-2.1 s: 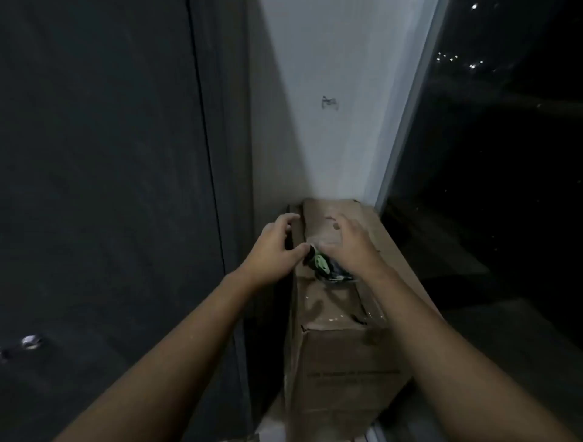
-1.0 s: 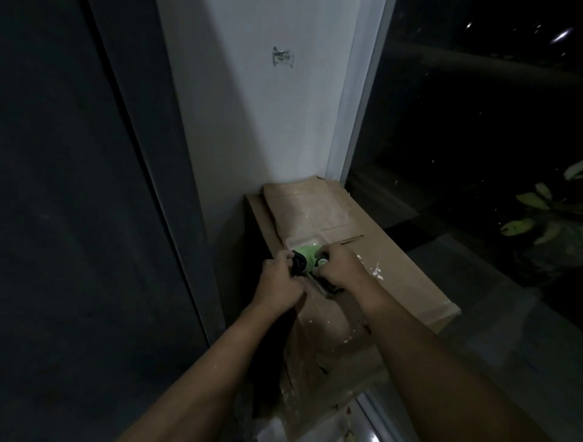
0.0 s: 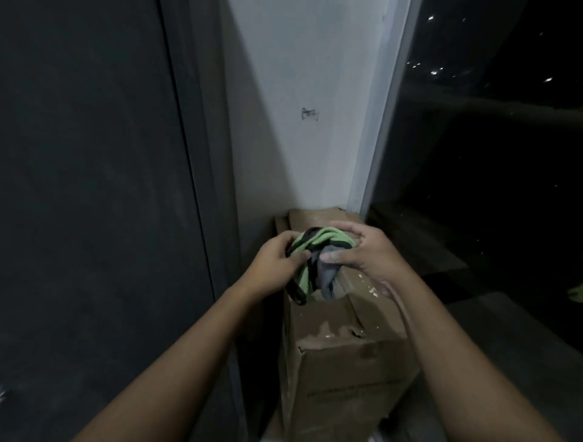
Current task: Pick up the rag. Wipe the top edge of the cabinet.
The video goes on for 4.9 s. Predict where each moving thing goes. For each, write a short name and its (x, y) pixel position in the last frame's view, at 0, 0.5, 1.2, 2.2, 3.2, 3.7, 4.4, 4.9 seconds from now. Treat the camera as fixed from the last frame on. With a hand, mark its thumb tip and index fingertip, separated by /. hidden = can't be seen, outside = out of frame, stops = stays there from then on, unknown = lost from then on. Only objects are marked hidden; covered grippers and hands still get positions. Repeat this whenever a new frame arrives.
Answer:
green and grey rag: (319, 259) (281, 285) (66, 275) hidden hidden hidden hidden hidden
left hand: (307, 252)/(309, 242) (255, 271)/(264, 284) (65, 223)/(62, 204) unknown
right hand: (323, 260)/(325, 229) (300, 245)/(275, 257) (44, 332)/(64, 255) outside unknown

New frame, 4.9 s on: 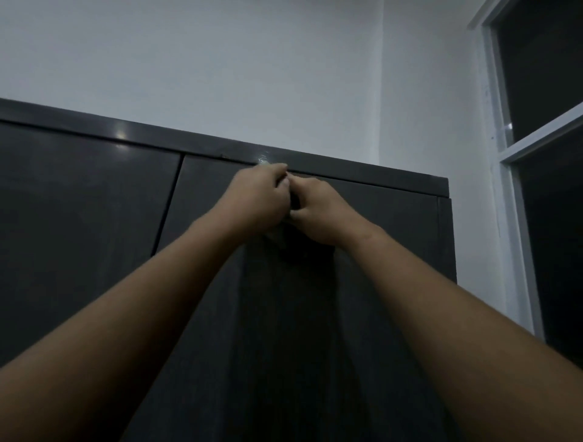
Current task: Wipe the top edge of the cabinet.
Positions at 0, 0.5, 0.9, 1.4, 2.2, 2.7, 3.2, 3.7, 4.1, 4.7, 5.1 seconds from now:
green and grey rag: (294, 219) (288, 196) (232, 163) (308, 179) (218, 260) (245, 231) (262, 274) (262, 242) (286, 203) (308, 202) (336, 223)
left hand: (284, 177)/(288, 158) (293, 205)/(284, 174) (219, 152)/(221, 127) (295, 170)/(304, 149) (211, 256)/(231, 233) (229, 225)/(244, 197) (255, 263)/(264, 232) (243, 242)/(253, 218) (220, 220)/(235, 196) (235, 225)/(255, 202) (249, 208)/(266, 184)
right hand: (285, 211)/(269, 181) (300, 215)/(300, 183) (283, 224)/(303, 177) (294, 225)/(309, 184) (285, 239)/(295, 192) (280, 238)/(294, 194) (243, 294)/(262, 215) (254, 268)/(262, 222) (283, 215)/(290, 192) (302, 214)/(312, 192) (332, 238)/(336, 208)

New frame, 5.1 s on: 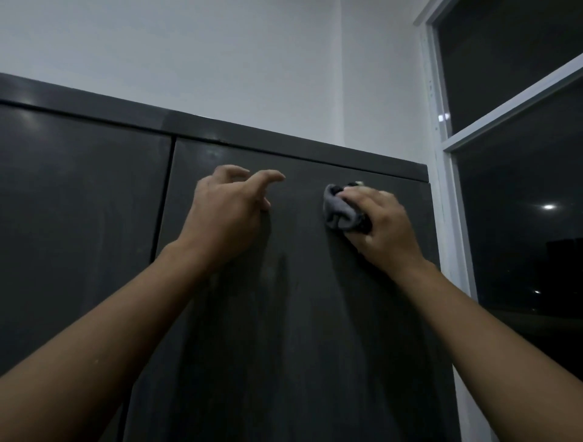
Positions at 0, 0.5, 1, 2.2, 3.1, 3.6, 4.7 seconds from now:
green and grey rag: (343, 209) (268, 175) (201, 156) (352, 275) (414, 233) (407, 192) (404, 186)
left hand: (261, 196)/(278, 171) (238, 217)/(251, 198) (195, 235)/(202, 192) (314, 239)/(323, 207) (343, 261)/(359, 221) stops
right hand: (341, 223)/(341, 194) (272, 191)/(268, 157) (203, 168)/(198, 133) (354, 289)/(348, 254) (411, 250)/(419, 220) (407, 203)/(414, 181) (404, 196)/(409, 174)

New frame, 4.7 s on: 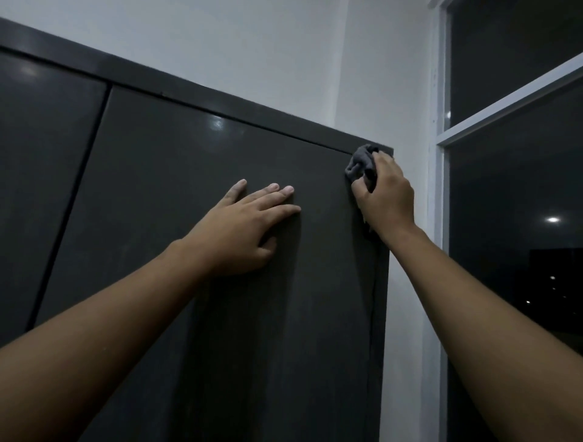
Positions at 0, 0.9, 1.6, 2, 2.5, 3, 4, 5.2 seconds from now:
green and grey rag: (363, 167) (242, 281) (193, 203) (101, 267) (85, 275) (129, 282) (270, 274) (374, 257)
left hand: (276, 237)/(301, 200) (177, 220)/(210, 197) (82, 212)/(121, 189) (74, 206)/(106, 185) (25, 201)/(80, 170) (39, 232)/(86, 194) (156, 257)/(187, 226) (240, 280)/(257, 244)
right hand: (360, 178)/(370, 155) (249, 288)/(241, 258) (200, 222)/(199, 184) (105, 275)/(94, 249) (76, 273)/(82, 255) (134, 281)/(121, 263) (280, 284)/(269, 256) (383, 272)/(378, 243)

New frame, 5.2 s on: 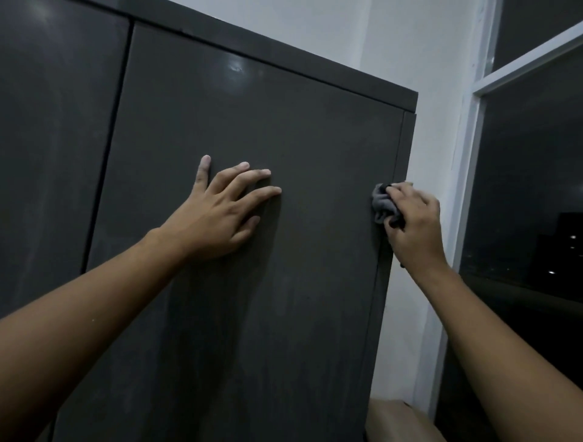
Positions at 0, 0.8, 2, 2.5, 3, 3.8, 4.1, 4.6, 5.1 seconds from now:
green and grey rag: (386, 204) (294, 137) (246, 82) (192, 72) (186, 34) outside outside outside outside
left hand: (259, 216)/(274, 185) (249, 217)/(277, 172) (187, 172)/(212, 138) (190, 57)/(185, 44) (174, 61)/(187, 32) outside outside outside outside
right hand: (394, 219)/(392, 190) (293, 152)/(298, 124) (255, 97)/(248, 67) (182, 102)/(198, 42) (175, 122)/(174, 52) (110, 77)/(124, 36) (63, 52)/(77, 19) outside outside

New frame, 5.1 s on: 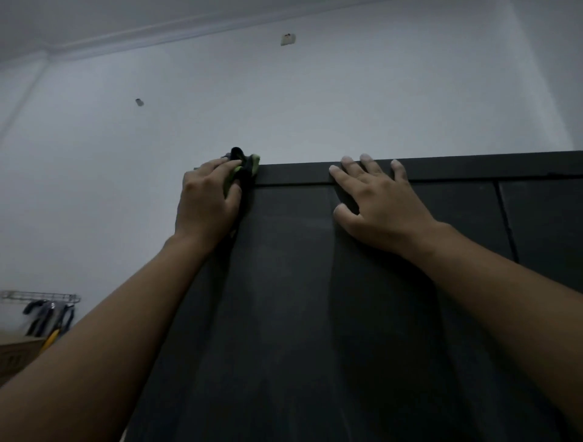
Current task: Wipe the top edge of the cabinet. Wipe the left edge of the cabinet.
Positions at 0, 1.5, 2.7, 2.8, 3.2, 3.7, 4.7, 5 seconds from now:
green and grey rag: (240, 170) (226, 212) (493, 273) (487, 283) (506, 255) (461, 242) (352, 168) (365, 251)
left hand: (233, 185)/(234, 162) (225, 220)/(220, 201) (480, 299)/(489, 267) (470, 303)/(483, 279) (507, 282)/(499, 246) (458, 259)/(454, 227) (359, 183)/(345, 162) (360, 228)/(374, 204)
right hand: (337, 202)/(332, 162) (306, 188)/(298, 159) (555, 253)/(508, 205) (559, 261)/(513, 210) (551, 270)/(519, 220) (552, 282)/(526, 231) (504, 283)/(485, 220) (337, 276)/(361, 188)

